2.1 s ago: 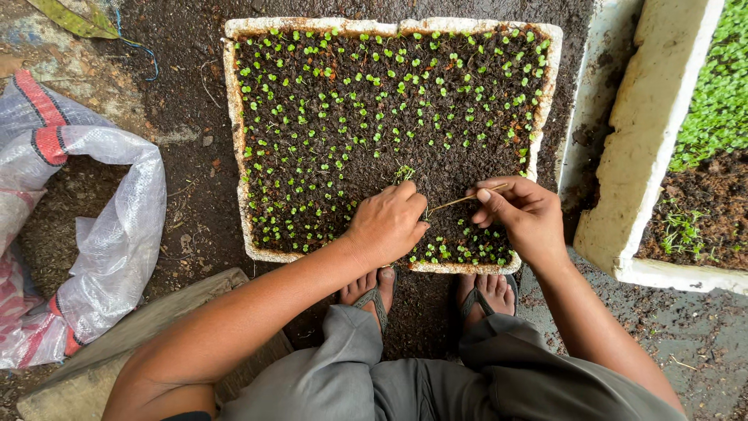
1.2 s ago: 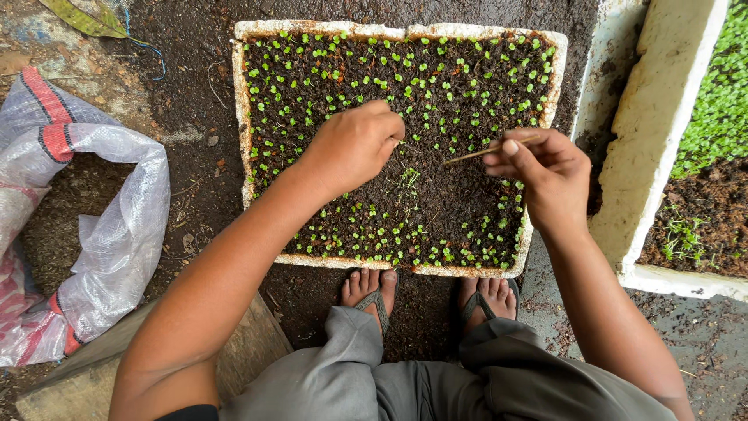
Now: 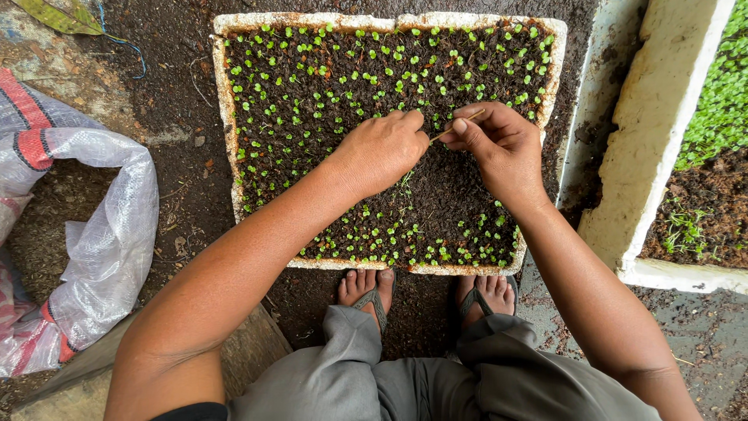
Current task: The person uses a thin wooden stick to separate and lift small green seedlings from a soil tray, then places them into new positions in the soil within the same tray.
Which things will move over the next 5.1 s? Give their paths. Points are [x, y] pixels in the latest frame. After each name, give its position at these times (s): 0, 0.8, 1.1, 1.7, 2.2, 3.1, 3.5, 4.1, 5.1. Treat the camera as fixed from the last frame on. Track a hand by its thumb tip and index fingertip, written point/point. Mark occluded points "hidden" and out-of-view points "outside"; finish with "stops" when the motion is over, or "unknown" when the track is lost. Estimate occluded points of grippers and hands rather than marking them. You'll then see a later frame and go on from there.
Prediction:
thin wooden stick: [456, 126] [442, 136] [436, 141] [445, 140] [453, 139] [566, 141] hidden hidden [461, 192]
white foam tray of soil with spaced seedlings: [385, 143] [385, 143] [385, 143] [385, 143] [385, 143] [391, 146] [402, 150] [390, 154] [390, 154]
left hand: [410, 143]/[406, 148] [387, 122]/[376, 121] [377, 125]/[378, 126] [368, 122]/[366, 125] [345, 94]/[333, 104] [213, 165]/[227, 179] [203, 181]/[213, 180] [301, 149]/[269, 179] [407, 223]/[409, 209]
right hand: [457, 120]/[455, 114] [419, 142]/[420, 138] [435, 139]/[439, 135] [452, 135]/[453, 132] [468, 134]/[473, 134] [573, 135]/[556, 142] [619, 175]/[606, 165] [469, 277]/[477, 260] [487, 182]/[478, 175]

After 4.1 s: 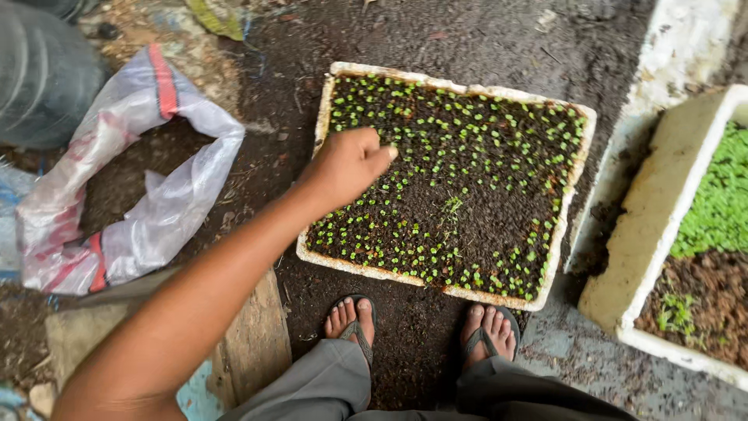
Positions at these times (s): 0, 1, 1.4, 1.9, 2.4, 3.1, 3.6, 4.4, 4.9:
thin wooden stick: hidden [495, 224] [487, 225] [531, 238] [508, 247] [541, 225] [526, 189] [519, 186] [505, 192]
left hand: [391, 151]/[363, 164] [442, 242]/[446, 231] [448, 243]/[447, 232] [458, 237]/[463, 238] [461, 250]/[463, 238] [461, 187]/[464, 193] [484, 183]/[478, 188] [482, 182]/[477, 186] [475, 171]/[474, 180]
right hand: [471, 322]/[479, 309] [519, 219]/[511, 214] [508, 217]/[500, 213] [540, 214]/[526, 208] [479, 255]/[478, 246] [564, 191]/[538, 188] [536, 187]/[531, 177] [520, 184]/[516, 176] [510, 191]/[506, 185]

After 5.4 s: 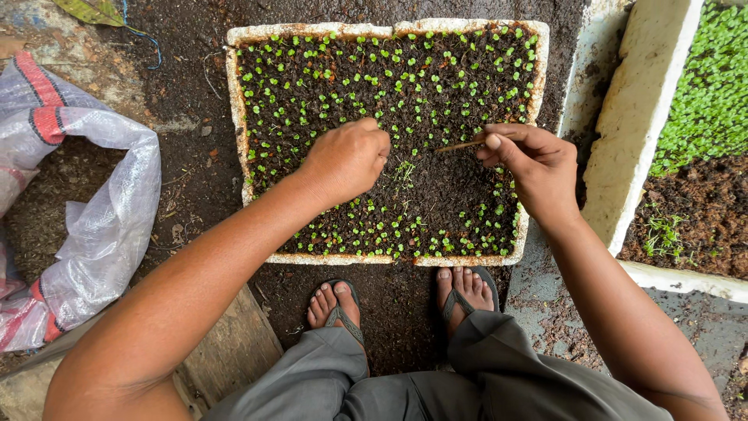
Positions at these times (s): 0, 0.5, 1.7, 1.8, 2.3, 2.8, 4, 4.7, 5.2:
thin wooden stick: [470, 144] [450, 163] [464, 189] [463, 189] [476, 186] [494, 192] [540, 143] [488, 131] [489, 129]
left hand: [379, 155]/[384, 159] [399, 167]/[408, 164] [415, 191]/[419, 188] [418, 192]/[420, 187] [410, 192]/[415, 190] [427, 201]/[448, 160] [414, 130]/[420, 137] [441, 131]/[441, 140] [443, 132]/[444, 140]
right hand: [490, 139]/[486, 134] [471, 161]/[467, 150] [428, 200]/[426, 184] [426, 200]/[425, 189] [445, 192]/[445, 188] [459, 204]/[456, 201] [568, 115]/[539, 112] [498, 125]/[493, 117] [496, 123]/[490, 116]

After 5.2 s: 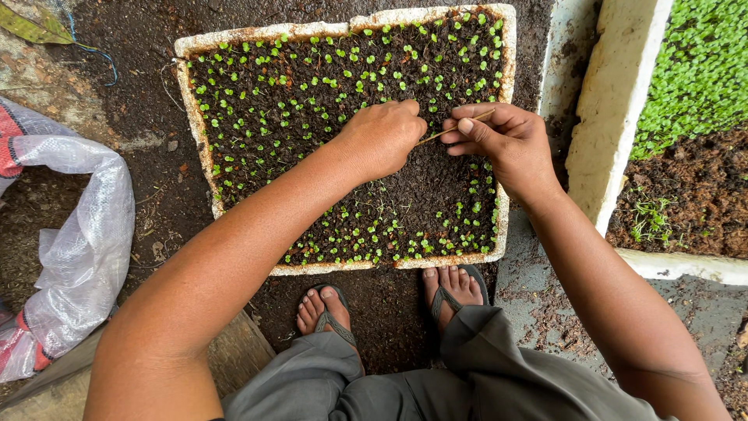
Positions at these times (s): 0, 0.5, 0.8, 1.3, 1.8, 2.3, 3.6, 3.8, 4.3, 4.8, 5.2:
thin wooden stick: [452, 129] [449, 131] [445, 135] [441, 143] [442, 177] [469, 164] [476, 132] [472, 131] [468, 129] [451, 135] [471, 126]
left hand: [409, 133]/[411, 140] [410, 133]/[413, 139] [410, 132]/[413, 139] [392, 121]/[398, 135] [369, 185]/[375, 191] [409, 201]/[418, 206] [417, 136]/[423, 156] [417, 128]/[421, 141] [422, 124]/[422, 133] [417, 131]/[422, 137] [415, 163]/[423, 167]
right hand: [459, 122]/[453, 115] [455, 127]/[448, 117] [449, 130]/[443, 122] [456, 137]/[452, 130] [457, 167]/[452, 156] [483, 153]/[483, 142] [492, 124]/[492, 115] [484, 123]/[483, 116] [478, 123]/[475, 116] [462, 128]/[459, 122] [482, 115]/[488, 111]

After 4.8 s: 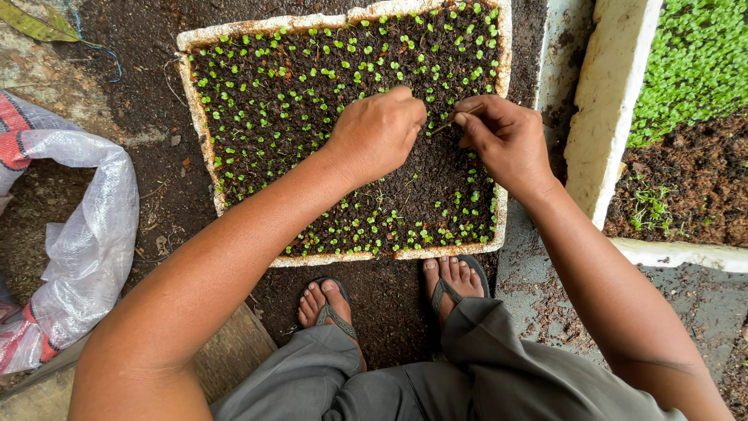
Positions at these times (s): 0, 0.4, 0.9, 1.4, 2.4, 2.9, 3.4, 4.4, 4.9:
thin wooden stick: [449, 124] [468, 114] [485, 116] [485, 114] [470, 124] [478, 120] [420, 154] [429, 146] [522, 116]
left hand: [414, 120]/[420, 126] [413, 153]/[421, 157] [417, 167]/[422, 172] [432, 121]/[430, 130] [430, 111]/[428, 114] [348, 133]/[345, 140] [359, 164]/[367, 167] [364, 165]/[366, 162] [446, 126]/[449, 137]
right hand: [459, 116]/[456, 111] [479, 102]/[484, 99] [498, 103]/[503, 102] [498, 105]/[498, 99] [484, 118]/[486, 120] [498, 113]/[502, 113] [436, 151]/[436, 140] [444, 141]/[441, 133] [543, 102]/[544, 101]

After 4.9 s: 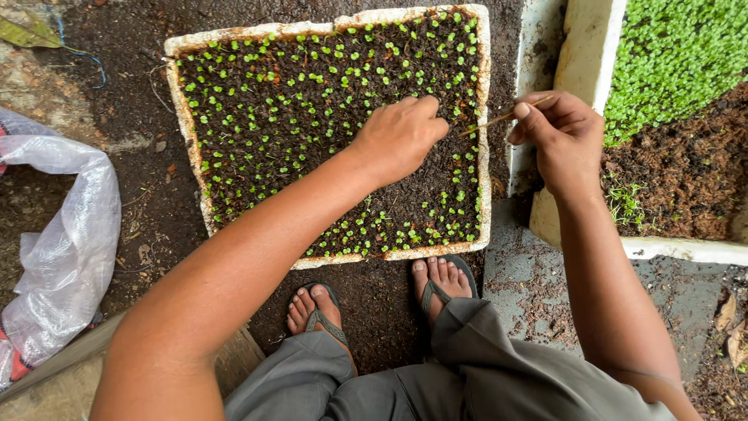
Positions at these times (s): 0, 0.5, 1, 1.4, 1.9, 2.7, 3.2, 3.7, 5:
thin wooden stick: [503, 118] [488, 117] [487, 118] [480, 121] [487, 114] [398, 160] [394, 178] [383, 180] [506, 123]
left hand: [431, 128]/[434, 139] [446, 116]/[441, 126] [452, 120]/[447, 127] [427, 115]/[433, 115] [388, 139]/[381, 142] [337, 166]/[344, 169] [347, 197]/[352, 195] [343, 200]/[343, 198] [454, 126]/[457, 136]
right hand: [522, 105]/[523, 103] [504, 104]/[505, 101] [504, 106]/[504, 105] [490, 113]/[491, 113] [502, 108]/[506, 107] [408, 155]/[407, 146] [403, 174]/[399, 165] [393, 178]/[390, 169] [521, 110]/[524, 105]

